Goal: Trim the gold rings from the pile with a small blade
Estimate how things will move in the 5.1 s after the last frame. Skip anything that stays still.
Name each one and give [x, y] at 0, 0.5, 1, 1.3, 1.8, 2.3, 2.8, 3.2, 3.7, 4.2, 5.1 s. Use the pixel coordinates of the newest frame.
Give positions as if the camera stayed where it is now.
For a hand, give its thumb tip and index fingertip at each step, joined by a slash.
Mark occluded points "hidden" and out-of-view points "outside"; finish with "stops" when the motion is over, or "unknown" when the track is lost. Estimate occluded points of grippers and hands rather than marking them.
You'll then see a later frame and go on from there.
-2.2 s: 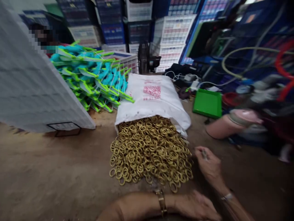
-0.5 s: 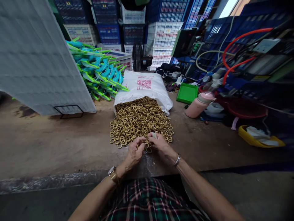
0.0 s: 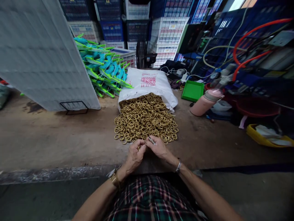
small blade with white handle: [151, 141] [157, 143] [152, 152] [153, 152] [164, 143] [151, 145] [155, 147] [154, 145] [154, 144] [148, 151] [149, 151]
bunch of gold rings: hidden hidden hidden hidden [141, 171] [132, 162] hidden hidden hidden hidden hidden
gold ring: [144, 143] [151, 147] [148, 150] [150, 151] [147, 158] hidden hidden hidden hidden hidden hidden
left hand: [146, 144]/[148, 146] [150, 149]/[149, 153] [149, 151]/[148, 154] [150, 152]/[148, 155] [146, 156]/[145, 162] [135, 151]/[137, 151] [144, 145]/[144, 149] [147, 149]/[146, 152] [147, 149]/[147, 153] [145, 148]/[145, 151] [146, 152]/[145, 157]
right hand: [145, 140]/[149, 145] [152, 142]/[152, 148] [155, 154]/[150, 154] [156, 155]/[150, 154] [164, 146]/[160, 143] [152, 147]/[151, 144] [150, 145]/[150, 145] [149, 143]/[150, 149] [150, 143]/[150, 149] [151, 152]/[147, 152] [153, 153]/[148, 151]

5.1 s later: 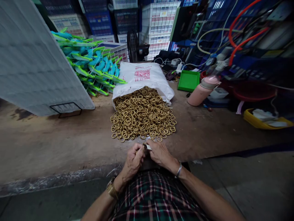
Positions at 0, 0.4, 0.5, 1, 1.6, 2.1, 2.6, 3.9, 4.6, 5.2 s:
small blade with white handle: [148, 147] [153, 142] [152, 142] [152, 143] [149, 141] [149, 142] [145, 148] [142, 141] [149, 139] [147, 141]
bunch of gold rings: hidden [135, 157] [135, 158] [135, 156] hidden hidden hidden [134, 163] [130, 154] [133, 155]
gold ring: [144, 146] [138, 149] hidden hidden hidden hidden hidden hidden hidden hidden
left hand: [144, 148]/[144, 154] [138, 143]/[139, 149] [138, 145]/[139, 148] [138, 144]/[137, 147] [143, 145]/[143, 149] [142, 146]/[142, 150] [140, 146]/[140, 151] [137, 149]/[141, 152] [131, 142]/[133, 147] [137, 144]/[137, 146]
right hand: [152, 149]/[147, 147] [154, 143]/[152, 139] [153, 143]/[151, 140] [153, 144]/[149, 142] [144, 140]/[146, 148] [143, 142]/[144, 146] [149, 151]/[144, 151] [144, 142]/[143, 139] [143, 141]/[144, 144] [140, 143]/[143, 147]

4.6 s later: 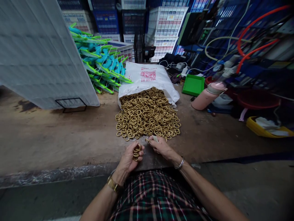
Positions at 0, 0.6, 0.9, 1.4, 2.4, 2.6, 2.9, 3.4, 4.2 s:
small blade with white handle: [155, 139] [153, 141] [152, 140] [153, 140] [147, 146] [147, 146] [147, 146] [147, 147] [172, 178]
bunch of gold rings: [136, 153] [140, 154] [142, 153] [142, 155] [141, 154] [140, 154] hidden hidden [130, 198]
gold ring: [147, 140] [145, 144] [145, 145] [146, 145] [144, 147] [144, 147] [143, 149] [143, 149] hidden
left hand: [138, 141]/[139, 146] [144, 143]/[143, 145] [145, 143]/[144, 146] [146, 144]/[146, 147] [143, 143]/[142, 147] [143, 143]/[142, 148] [143, 143]/[141, 148] [143, 145]/[142, 149] [137, 184]/[134, 187]
right hand: [149, 140]/[150, 143] [147, 143]/[149, 147] [146, 140]/[149, 146] [146, 141]/[149, 146] [150, 149]/[146, 147] [150, 148]/[145, 147] [150, 148]/[146, 146] [149, 150]/[145, 148] [169, 176]/[168, 179]

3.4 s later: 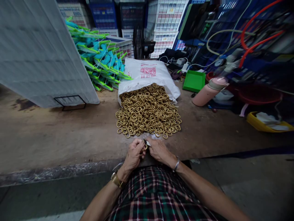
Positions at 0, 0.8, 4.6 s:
small blade with white handle: [148, 144] [173, 173] [179, 149]
left hand: [144, 141]/[143, 146] [138, 181]/[136, 183] [136, 176]/[135, 180]
right hand: [151, 147]/[147, 145] [170, 171]/[169, 174] [179, 151]/[174, 149]

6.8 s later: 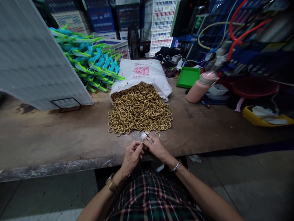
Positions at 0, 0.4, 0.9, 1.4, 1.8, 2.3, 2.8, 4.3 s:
small blade with white handle: [149, 139] [148, 139] [146, 144] [143, 147] [154, 138] [158, 135] [144, 145] [143, 143]
gold ring: [142, 143] [142, 144] [140, 144] [139, 145] [146, 157] hidden hidden hidden
gold ring: [157, 134] [157, 134] [157, 134] [157, 134] [152, 137] [145, 141] [138, 146] [137, 149]
left hand: [144, 144]/[144, 147] [141, 145]/[142, 148] [138, 144]/[139, 147] [139, 145]/[139, 150] [143, 154]/[145, 160] [136, 146]/[136, 148] [136, 145]/[137, 148] [135, 148]/[137, 153]
right hand: [144, 140]/[146, 144] [143, 142]/[144, 144] [146, 146]/[143, 146] [146, 150]/[142, 148] [155, 141]/[152, 138] [159, 136]/[158, 135] [143, 148]/[140, 146] [138, 143]/[139, 149]

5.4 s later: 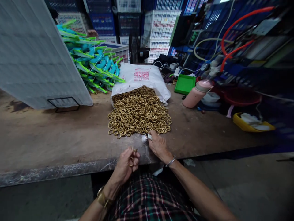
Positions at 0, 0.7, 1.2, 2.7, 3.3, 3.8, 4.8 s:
small blade with white handle: [149, 136] [151, 135] [144, 142] [145, 134] [147, 134] [144, 140] [143, 141]
gold ring: hidden [144, 138] [136, 145] [135, 149] hidden hidden hidden
left hand: [134, 148]/[136, 155] [136, 145]/[135, 147] [137, 147]/[137, 150] [134, 148]/[136, 154] [130, 147]/[131, 151] [138, 147]/[140, 145] [133, 148]/[136, 153]
right hand: [150, 138]/[149, 135] [147, 137]/[147, 138] [137, 143]/[138, 145] [147, 136]/[145, 133] [147, 136]/[145, 136] [138, 147]/[140, 148] [138, 144]/[138, 149]

